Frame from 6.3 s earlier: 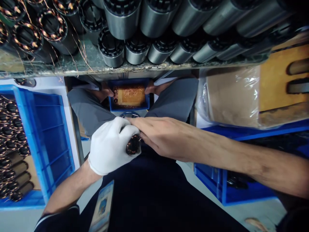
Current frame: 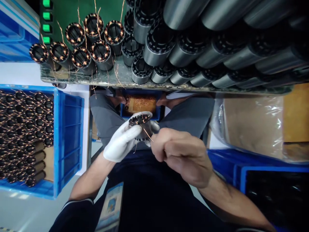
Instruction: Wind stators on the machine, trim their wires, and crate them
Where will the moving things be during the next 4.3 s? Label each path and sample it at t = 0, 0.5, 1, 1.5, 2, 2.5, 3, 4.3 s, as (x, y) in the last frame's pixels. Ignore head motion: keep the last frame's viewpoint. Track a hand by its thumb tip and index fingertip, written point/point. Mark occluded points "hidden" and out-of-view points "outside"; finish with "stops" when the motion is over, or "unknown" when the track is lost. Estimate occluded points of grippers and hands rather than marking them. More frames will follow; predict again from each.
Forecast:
copper-wound stator: (141, 126) (136, 141) (135, 155) (138, 147) (147, 164) (166, 144) (161, 152) (165, 141)
left hand: (145, 127)/(149, 118) (153, 146)/(146, 114) (151, 152)/(142, 138) (145, 146)/(146, 137) (159, 170)/(159, 157) unknown
right hand: (157, 157)/(176, 170) (158, 146)/(156, 139) (149, 129)/(156, 132) (162, 138)/(154, 138) (165, 157)/(183, 167) (176, 152)/(181, 159) (185, 169)/(186, 158) (192, 177)/(198, 163)

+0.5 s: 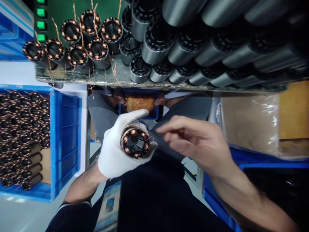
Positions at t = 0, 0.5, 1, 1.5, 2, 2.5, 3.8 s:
copper-wound stator: (136, 141) (134, 155) (137, 146) (147, 165) (166, 143) (161, 151) (165, 140)
left hand: (153, 146)/(145, 113) (151, 152)/(142, 138) (144, 145)/(146, 137) (159, 170)/(159, 156) unknown
right hand: (159, 146)/(156, 139) (149, 129)/(156, 132) (162, 137)/(153, 138) (166, 157)/(184, 166) (177, 151)/(181, 159) (186, 169)/(186, 157) (192, 176)/(199, 162)

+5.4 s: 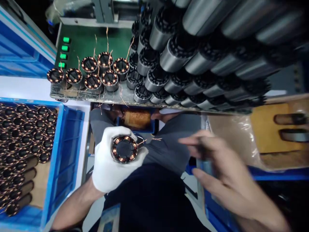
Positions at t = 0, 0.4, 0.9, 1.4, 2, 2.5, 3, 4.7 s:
copper-wound stator: (125, 149) (139, 151) (129, 133) (146, 142) (148, 155) (151, 153) (158, 155) (40, 171)
teal-handled wire cutters: (204, 153) (169, 156) (149, 138) (158, 130) (180, 162) (175, 161) (176, 156) (141, 161)
left hand: (139, 145)/(130, 133) (154, 153)/(144, 134) (137, 136)/(130, 128) (140, 156)/(131, 133) (158, 171)/(154, 159) (159, 164)/(154, 152) (163, 162)/(160, 152) (47, 170)/(41, 168)
right hand: (186, 166)/(175, 141) (164, 162)/(152, 138) (144, 142)/(138, 135) (147, 156)/(145, 136) (183, 162)/(158, 150) (179, 159)/(156, 147) (178, 154)/(156, 141) (135, 173)/(135, 164)

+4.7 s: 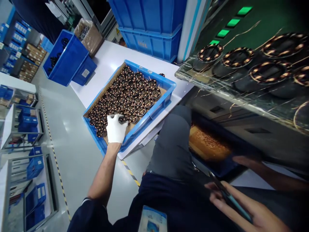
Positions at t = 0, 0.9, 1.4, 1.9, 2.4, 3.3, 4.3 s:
copper-wound stator: (209, 56) (209, 43) outside outside (263, 170) (304, 216) outside
teal-handled wire cutters: (228, 195) (259, 212) outside outside outside outside outside
left hand: (125, 122)/(123, 118) (231, 57)/(200, 51) outside outside (283, 187)/(290, 163) outside outside
right hand: (210, 199)/(208, 187) (249, 209)/(224, 192) outside outside (297, 182)/(256, 169) outside outside

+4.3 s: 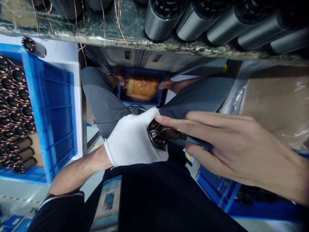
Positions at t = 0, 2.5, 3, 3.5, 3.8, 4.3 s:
copper-wound stator: (158, 133) (84, 138) (39, 149) (25, 159) hidden hidden
teal-handled wire cutters: (183, 137) hidden hidden (144, 115) (146, 118) (159, 123)
left hand: (159, 139)/(154, 131) (95, 146)/(88, 142) (44, 149)/(42, 147) (28, 156)/(30, 151) (2, 61)/outside unknown

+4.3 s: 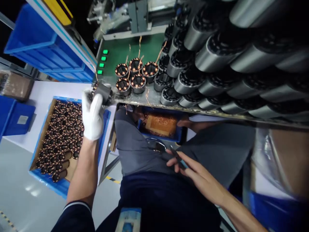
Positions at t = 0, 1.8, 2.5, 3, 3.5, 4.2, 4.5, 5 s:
copper-wound stator: (101, 92) (165, 154) (173, 164) (177, 166) (177, 169) (175, 158) (177, 154) (175, 152)
teal-handled wire cutters: (178, 158) (190, 146) (202, 172) (203, 172) (201, 175) (204, 168) (201, 162) (197, 153)
left hand: (104, 95)/(101, 91) (173, 174)/(178, 162) (192, 187)/(179, 171) (194, 190)/(192, 175) (194, 194)/(190, 181) (194, 179)/(193, 163) (181, 160)/(176, 152) (190, 164)/(183, 158)
right hand: (180, 167)/(165, 150) (165, 165)/(169, 147) (203, 173)/(176, 155) (204, 174)/(179, 154) (203, 173)/(176, 157) (204, 164)/(176, 149) (199, 160)/(176, 142) (189, 159)/(175, 143)

